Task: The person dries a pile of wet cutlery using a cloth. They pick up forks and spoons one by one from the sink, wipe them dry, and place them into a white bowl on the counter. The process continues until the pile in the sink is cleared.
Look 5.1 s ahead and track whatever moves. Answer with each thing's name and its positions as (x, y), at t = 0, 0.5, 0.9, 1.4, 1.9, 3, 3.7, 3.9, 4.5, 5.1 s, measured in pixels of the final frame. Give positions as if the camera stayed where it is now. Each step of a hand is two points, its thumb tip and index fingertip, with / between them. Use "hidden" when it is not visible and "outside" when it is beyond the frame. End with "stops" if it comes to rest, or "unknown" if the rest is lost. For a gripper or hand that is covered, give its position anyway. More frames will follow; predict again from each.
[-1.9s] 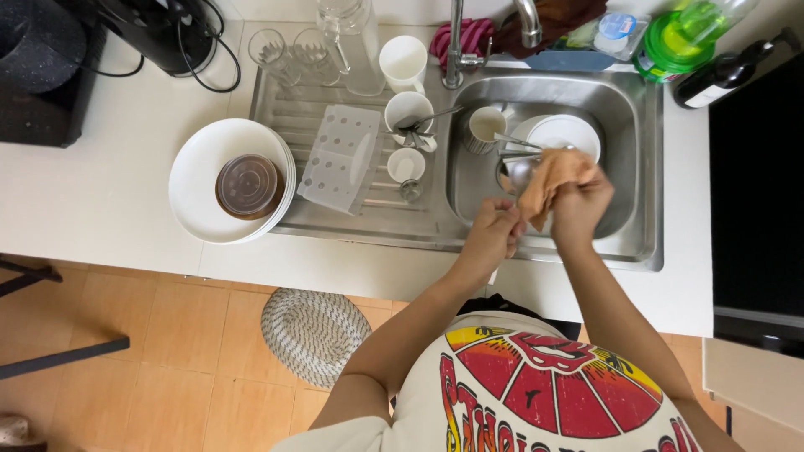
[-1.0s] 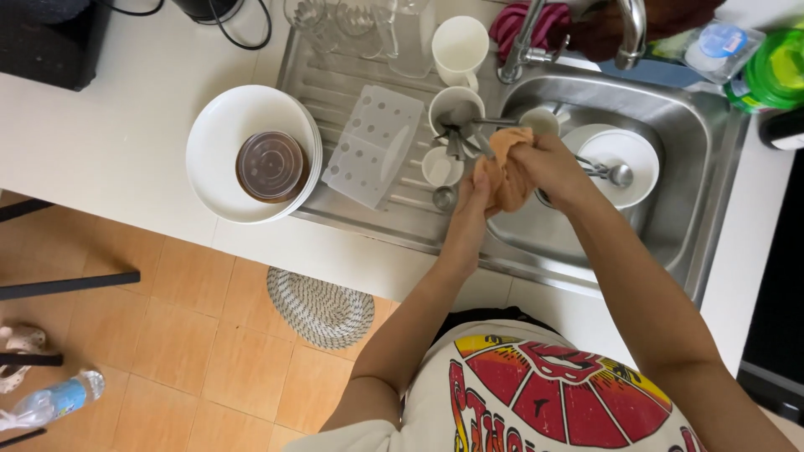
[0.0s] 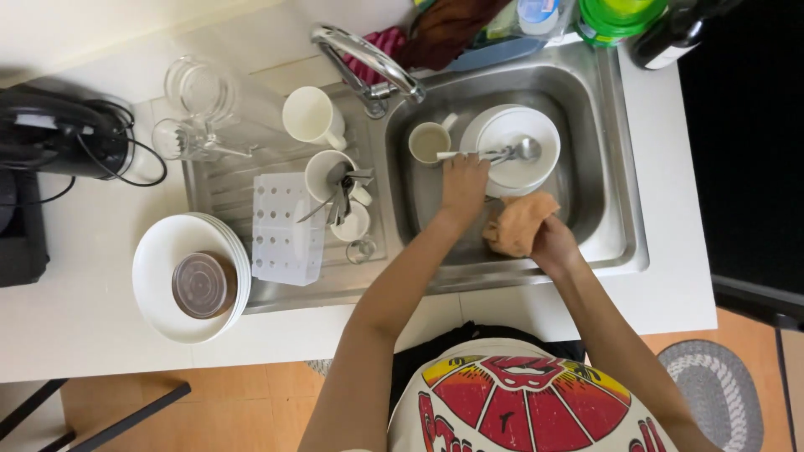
orange cloth: (520, 222) (505, 222) (508, 240) (498, 226) (595, 204) (470, 249) (457, 285) (452, 291) (467, 267) (469, 259)
metal spoon: (513, 152) (513, 152) (498, 164) (508, 201) (449, 224) (489, 182) (425, 214) (394, 215) (399, 219) (403, 223)
left hand: (477, 178)/(481, 169) (478, 178)/(485, 167) (479, 189)/(477, 184) (465, 261)/(464, 262) (412, 276)/(420, 278) (457, 282)/(467, 289) (425, 242)/(447, 249) (391, 237)/(417, 238) (468, 279)/(478, 268) (397, 260)/(408, 255)
right hand: (544, 203)/(517, 197) (519, 215)/(509, 206) (520, 232)/(511, 232) (520, 220)/(513, 200) (597, 184)/(584, 189) (481, 243)/(474, 235) (460, 285)/(445, 280) (461, 290)/(443, 281) (475, 264)/(460, 254) (486, 234)/(474, 226)

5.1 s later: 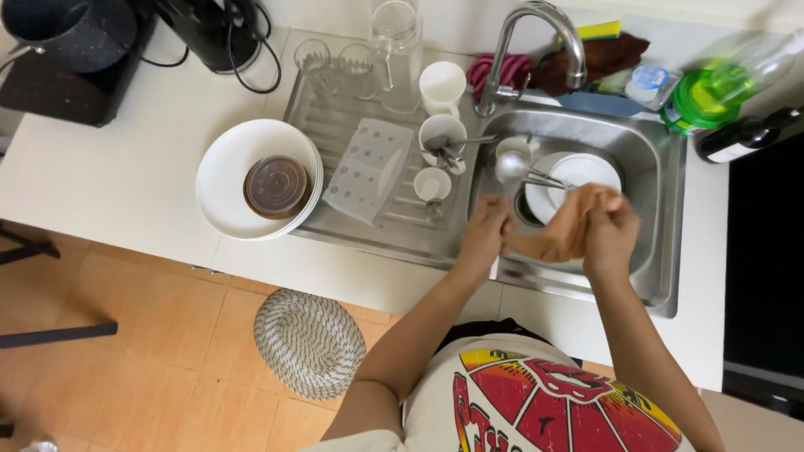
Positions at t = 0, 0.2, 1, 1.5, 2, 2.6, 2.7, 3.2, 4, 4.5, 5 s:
orange cloth: (568, 223) (520, 265) (495, 195) (555, 240) (587, 240) (624, 245) (624, 247) (604, 257) (586, 245) (572, 230) (579, 220)
metal spoon: (509, 180) (488, 163) (467, 142) (477, 137) hidden hidden hidden hidden hidden hidden hidden
metal fork: hidden hidden hidden hidden hidden hidden hidden hidden (588, 182) (613, 212) (586, 221)
left hand: (504, 201)/(507, 205) (499, 190)/(494, 177) (460, 177)/(479, 176) (544, 209)/(534, 203) (544, 183)/(553, 172) (543, 178)/(555, 170) (544, 178)/(556, 170) (544, 183)/(552, 179) (563, 201)/(557, 197) (560, 243)/(559, 242) (541, 251)/(543, 252)
right hand: (597, 204)/(588, 194) (526, 247)/(511, 226) (495, 169)/(487, 174) (554, 224)/(548, 217) (609, 244)/(605, 226) (655, 226)/(626, 209) (660, 228)/(629, 211) (632, 242)/(604, 226) (613, 234)/(590, 219) (596, 217)/(586, 208) (596, 217)/(599, 204)

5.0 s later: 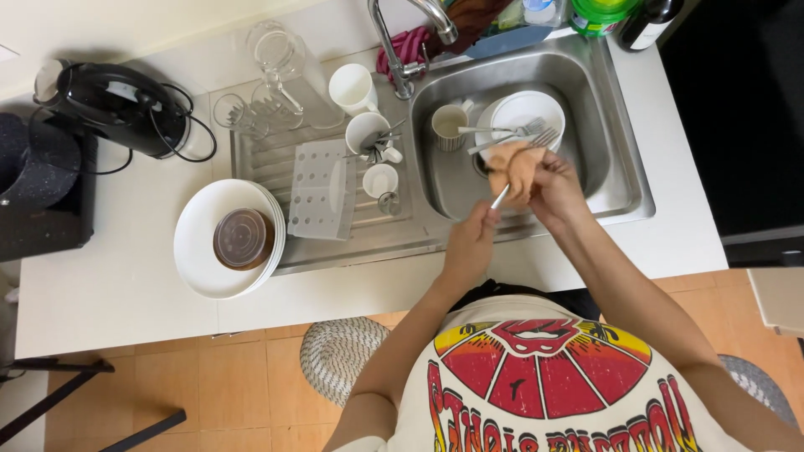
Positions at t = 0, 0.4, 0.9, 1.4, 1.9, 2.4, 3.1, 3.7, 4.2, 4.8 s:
orange cloth: (515, 171) (532, 167) (506, 185) (485, 182) (479, 200) (465, 233) (445, 199) (432, 183) (504, 167) (487, 194)
metal fork: (521, 169) (508, 195) (509, 148) (487, 125) (450, 156) (349, 142) (392, 159) (384, 146) hidden hidden
left hand: (487, 216)/(491, 216) (492, 217)/(495, 226) (479, 211)/(484, 217) (493, 205)/(500, 217) (457, 163)/(476, 166) (326, 131)/(345, 125) (395, 190)/(421, 185) (382, 185)/(396, 178) (482, 207)/(477, 195) (479, 183)/(471, 173)
right hand: (530, 162)/(526, 149) (550, 155)/(544, 136) (527, 155)/(515, 150) (498, 163)/(486, 170) (476, 199)/(468, 197) (465, 226)/(459, 228) (434, 165)/(427, 172) (440, 156)/(425, 158) (543, 143)/(533, 139) (508, 177)/(500, 174)

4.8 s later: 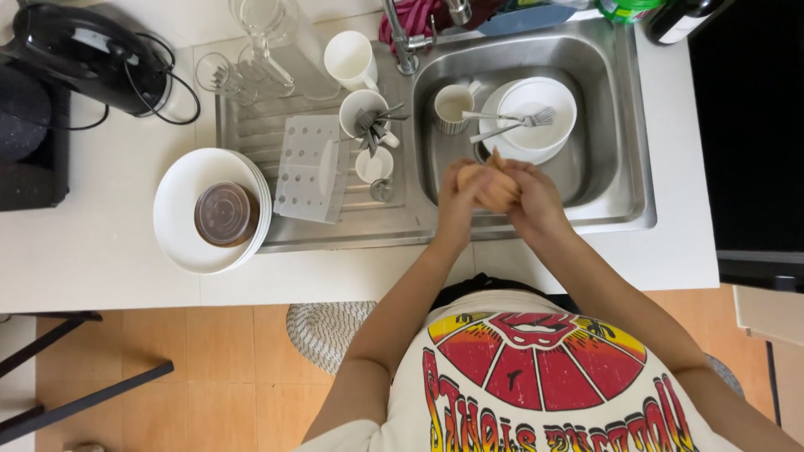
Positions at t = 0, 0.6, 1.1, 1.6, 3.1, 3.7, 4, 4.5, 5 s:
orange cloth: (490, 185) (510, 173) hidden hidden (588, 141) (607, 151) (530, 156) (514, 163) (533, 157)
metal fork: (510, 128) (510, 128) (510, 128) (510, 128) (531, 112) (509, 116) (516, 145) (507, 156) (480, 180)
left hand: (483, 173)/(475, 161) (480, 149)/(485, 140) (555, 154)/(575, 176) (524, 149)/(517, 168) (500, 136)/(501, 121) (493, 153)/(488, 152) (493, 168)/(494, 170) (471, 208)/(475, 183) (468, 202)/(472, 202)
right hand: (513, 168)/(505, 163) (537, 138)/(522, 140) (456, 230)/(455, 226) (459, 206)/(450, 197) (622, 139)/(624, 142) (650, 126)/(576, 136) (557, 127)/(533, 137) (508, 146)/(509, 135) (528, 146)/(514, 135)

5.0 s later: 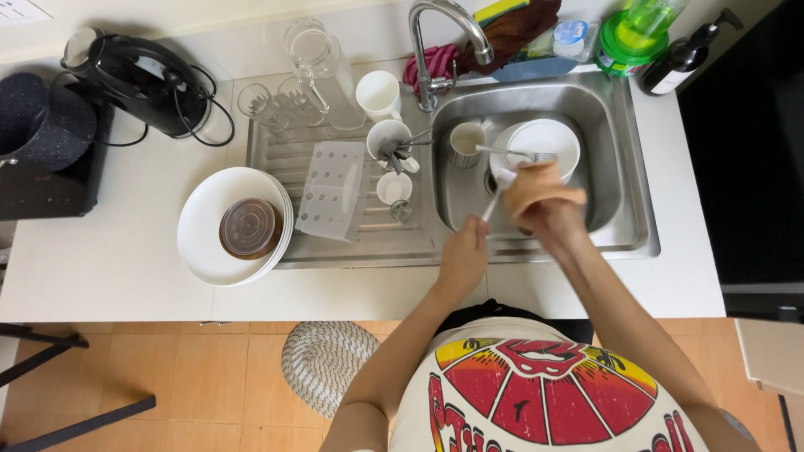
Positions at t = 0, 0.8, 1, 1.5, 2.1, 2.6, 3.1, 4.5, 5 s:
orange cloth: (540, 190) (520, 182) (533, 183) (505, 173) (495, 212) (472, 234) (464, 252) (432, 211) (424, 195)
metal fork: (494, 203) (495, 225) (471, 216) (507, 200) (485, 161) (429, 187) (369, 157) hidden hidden
left hand: (480, 228)/(483, 229) (484, 248)/(482, 252) (465, 251)/(467, 253) (491, 240)/(494, 250) (462, 200)/(464, 194) (429, 172)/(451, 181) (349, 141)/(362, 144) (363, 153)/(403, 164) (363, 194)/(375, 194)
right hand: (536, 179)/(523, 169) (541, 165)/(537, 165) (560, 171)/(555, 159) (526, 163)/(522, 151) (498, 208)/(491, 204) (470, 232)/(464, 223) (464, 259)/(465, 251) (421, 181)/(417, 167) (415, 183)/(424, 173)

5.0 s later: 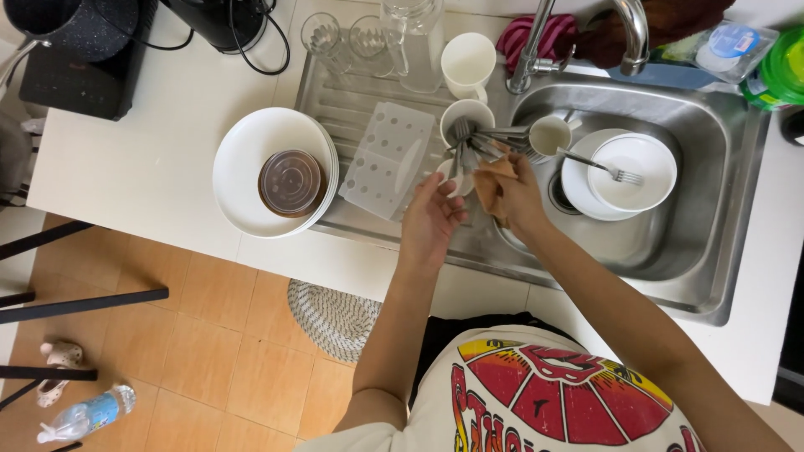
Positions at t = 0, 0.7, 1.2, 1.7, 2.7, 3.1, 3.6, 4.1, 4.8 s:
orange cloth: (492, 186) (507, 185) (512, 185) (506, 194) (459, 149) (462, 155) (466, 172) (492, 166) (504, 171)
bunch of metal cutlery: (471, 141) (471, 141) (471, 141) (479, 155) (438, 123) (445, 126) (454, 130) (466, 136) (451, 138)
left hand: (435, 177)/(445, 177) (437, 177)/(452, 180) (427, 174)/(452, 170) (429, 166)/(457, 158) (394, 129)/(418, 119) (400, 135)/(423, 126) (405, 128)/(434, 127) (436, 131)/(455, 139) (448, 136)/(464, 138)
right hand: (487, 171)/(498, 160) (515, 177)/(514, 161) (521, 176)/(518, 161) (514, 173)/(524, 153) (437, 153)/(461, 134) (451, 160)/(455, 152) (454, 162)/(464, 147) (478, 162)/(513, 118) (492, 185)/(511, 138)

